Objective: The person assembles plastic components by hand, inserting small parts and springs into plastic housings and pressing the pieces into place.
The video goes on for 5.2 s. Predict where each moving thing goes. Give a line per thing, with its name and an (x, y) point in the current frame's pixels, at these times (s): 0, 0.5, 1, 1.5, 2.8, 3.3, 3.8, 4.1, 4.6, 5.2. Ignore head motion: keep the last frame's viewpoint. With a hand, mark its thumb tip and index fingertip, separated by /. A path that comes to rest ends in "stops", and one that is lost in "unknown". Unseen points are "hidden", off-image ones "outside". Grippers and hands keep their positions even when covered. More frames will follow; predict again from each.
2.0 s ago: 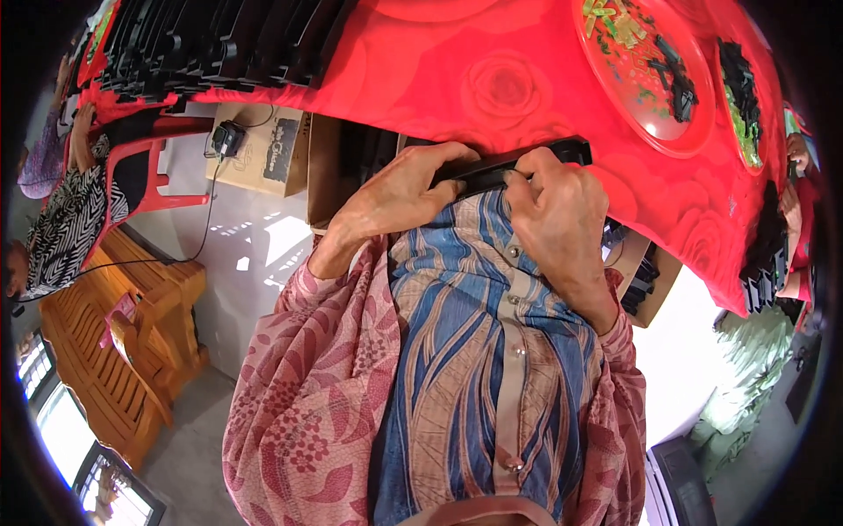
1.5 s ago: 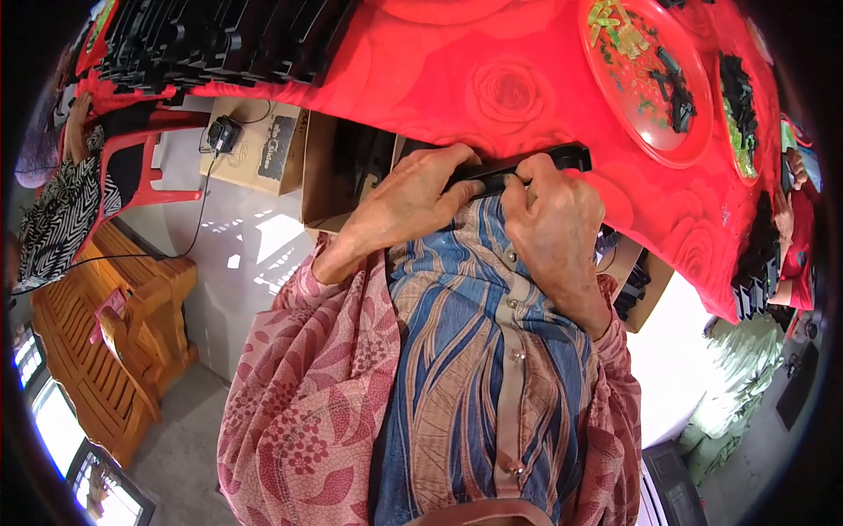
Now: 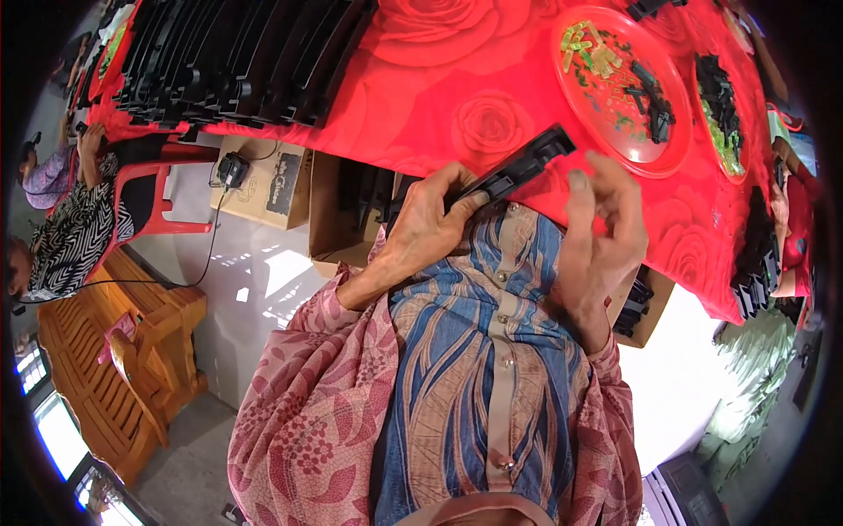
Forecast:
long black plastic housing: (490, 185) (501, 198) (502, 197) (495, 183) (502, 203) (494, 205) stops
left hand: (480, 198)/(472, 193) (494, 208)/(490, 198) (494, 205)/(489, 201) (483, 199)/(483, 172) (476, 237)/(505, 195) (463, 235)/(490, 200) (465, 234)/(489, 206) (462, 234)/(488, 206) (466, 232)/(490, 207) (464, 229)/(482, 212)
right hand: (561, 184)/(578, 164) (570, 149)/(557, 148) (554, 166)/(565, 147) (534, 200)/(544, 186) (531, 190)/(536, 183) (527, 199)/(533, 199) (509, 205)/(513, 205) (508, 205)/(516, 207) (507, 206)/(515, 206) (505, 211)/(517, 215)

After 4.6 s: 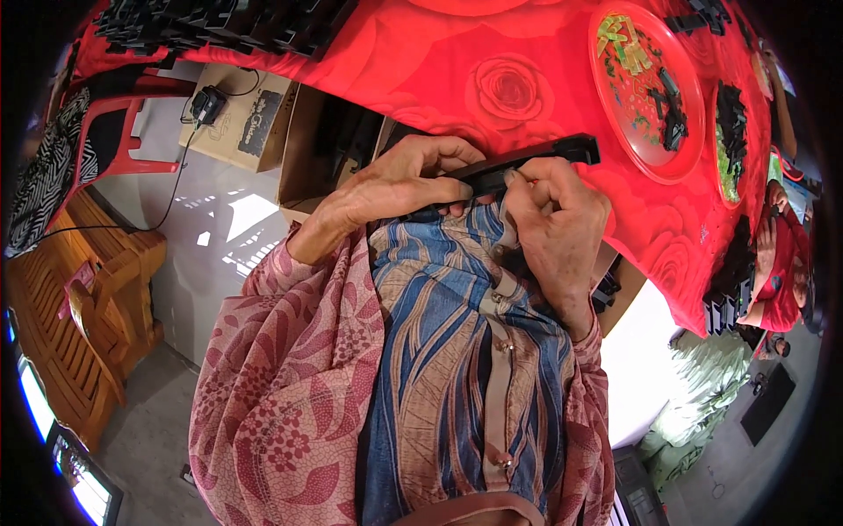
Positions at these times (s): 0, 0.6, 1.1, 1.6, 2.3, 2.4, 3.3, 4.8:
left hand: (463, 199)/(490, 176) (461, 194)/(482, 179) (449, 196)/(482, 172) (469, 179)/(478, 160) (474, 178)/(482, 159) (475, 174)/(483, 155) (480, 185)/(477, 173) (475, 193)/(467, 172)
right hand: (514, 178)/(522, 180) (510, 183)/(523, 189) (514, 179)/(523, 184) (506, 177)/(522, 184) (507, 178)/(519, 185) (509, 175)/(522, 181) (584, 144)/(578, 151) (511, 203)/(520, 193)

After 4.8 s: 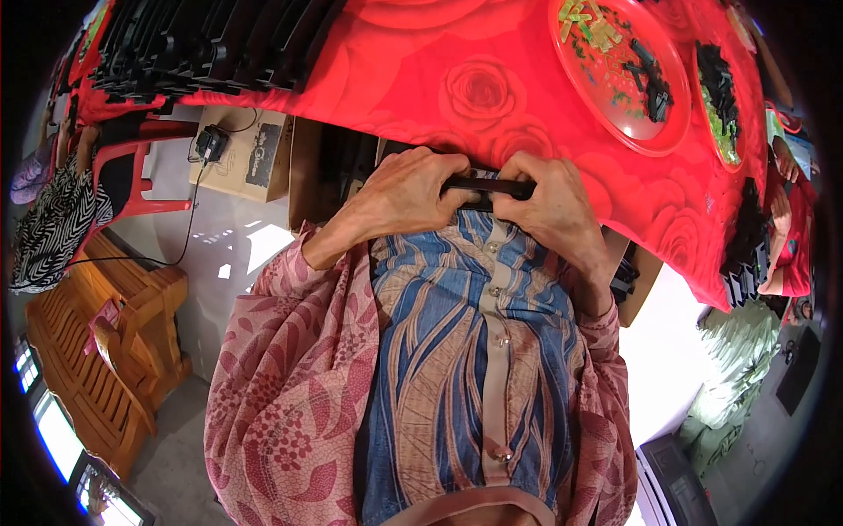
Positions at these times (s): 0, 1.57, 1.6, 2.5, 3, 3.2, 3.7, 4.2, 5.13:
long black plastic housing: (482, 188) (466, 187) (467, 186) (470, 183) (468, 187) (472, 184) (474, 184) (461, 170) (456, 129)
left hand: (465, 195)/(457, 176) (436, 198)/(452, 174) (437, 197)/(454, 173) (447, 188)/(453, 174) (443, 195)/(454, 182) (458, 190)/(467, 173) (442, 191)/(467, 161) (445, 181)/(440, 146) (418, 82)/(435, 77)
right hand: (500, 199)/(510, 188) (473, 204)/(483, 184) (475, 203)/(484, 183) (480, 199)/(482, 179) (478, 207)/(479, 187) (485, 199)/(490, 174) (484, 197)/(487, 175) (491, 195)/(498, 176) (483, 152)/(486, 140)

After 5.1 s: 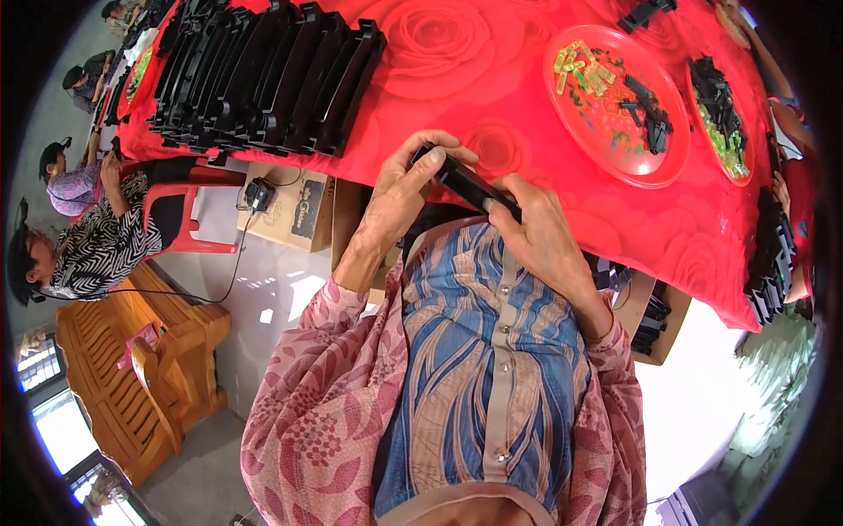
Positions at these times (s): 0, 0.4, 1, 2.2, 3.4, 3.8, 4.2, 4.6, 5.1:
long black plastic housing: (472, 187) (472, 192) (473, 193) (456, 184) (482, 186) (489, 187) (493, 192) (491, 174) (471, 146)
left hand: (436, 148)/(451, 141) (438, 155)/(455, 152) (435, 153)/(457, 156) (449, 133)/(467, 142) (497, 134)/(508, 144) (499, 130)/(514, 141) (498, 134)/(521, 147) (483, 117)/(515, 138) (439, 99)/(460, 82)
right hand: (496, 206)/(499, 194) (492, 211)/(503, 204) (492, 211)/(501, 203) (474, 174)/(481, 140) (508, 175)/(505, 132) (510, 177)/(514, 133) (513, 176)/(516, 137) (515, 178)/(519, 142) (493, 205)/(509, 175)

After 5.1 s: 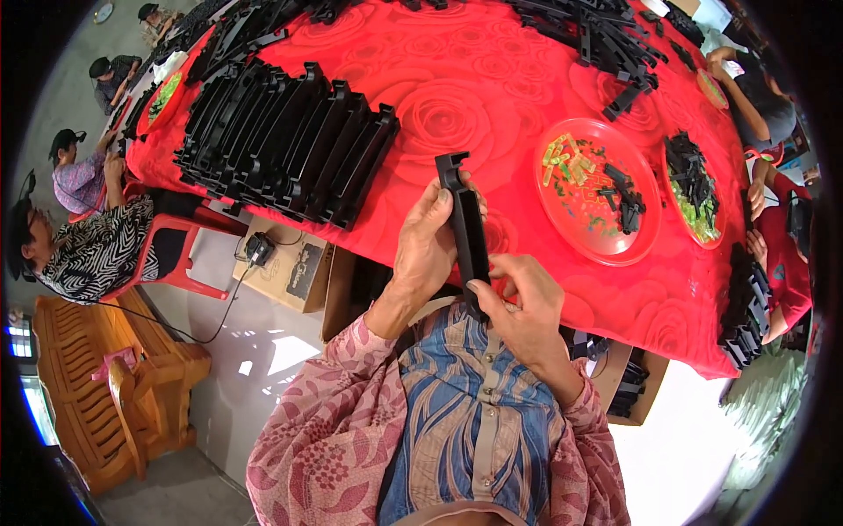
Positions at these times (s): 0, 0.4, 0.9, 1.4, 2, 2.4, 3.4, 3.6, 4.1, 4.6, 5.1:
long black plastic housing: (468, 234) (462, 232) (474, 267) (478, 261) (495, 273) (500, 274) (496, 271) (496, 262) (483, 255) (492, 264) (494, 266)
left hand: (445, 191)/(463, 177) (410, 189)/(453, 187) (472, 245)/(495, 240) (472, 241)/(497, 236) (495, 259)/(506, 243) (500, 265)/(510, 247) (497, 254)/(506, 241) (489, 244)/(501, 232) (475, 233)/(494, 229) (486, 249)/(498, 237) (489, 251)/(499, 240)
right hand: (482, 285)/(498, 260) (485, 282)/(489, 269) (512, 272)/(512, 256) (522, 256)/(521, 245) (516, 265)/(521, 256) (518, 263)/(521, 256) (518, 259)/(518, 248) (511, 257)/(516, 247) (526, 254)/(527, 243) (505, 264)/(512, 241) (512, 261)/(513, 234)

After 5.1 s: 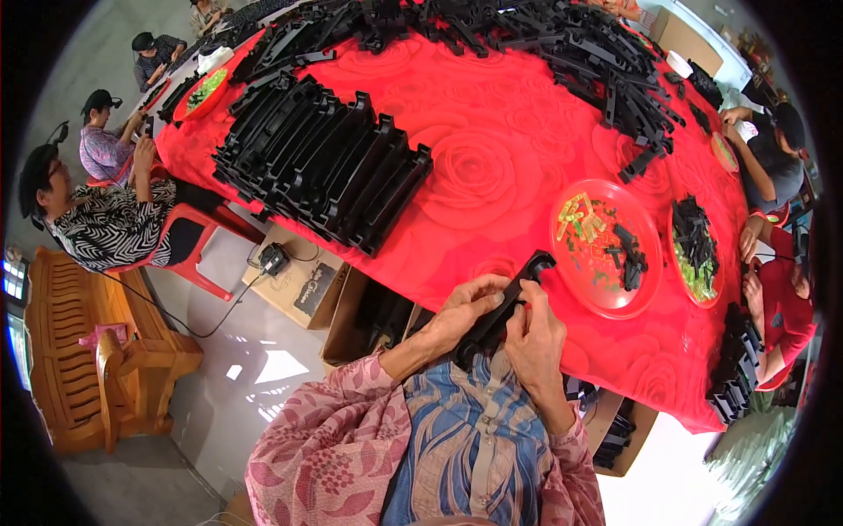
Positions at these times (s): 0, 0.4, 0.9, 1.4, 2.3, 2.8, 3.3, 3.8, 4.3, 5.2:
long black plastic housing: (503, 309) (509, 304) (522, 304) (488, 269) (448, 252) (354, 157) (256, 106) (266, 100) (275, 81) (275, 81)
left hand: (501, 295)/(511, 286) (496, 292)/(508, 287) (495, 289)/(504, 273) (487, 283)/(482, 243) (459, 270)/(457, 244) (371, 180)/(366, 163) (247, 120)/(241, 111) (252, 118)/(240, 108) (487, 269)/(540, 273) (663, 497)/(650, 488)
right hand: (521, 307)/(526, 282) (513, 307)/(516, 285) (518, 314)/(525, 295) (529, 300)/(534, 289) (538, 301)/(536, 293) (536, 300)/(534, 292) (534, 300)/(533, 293) stops

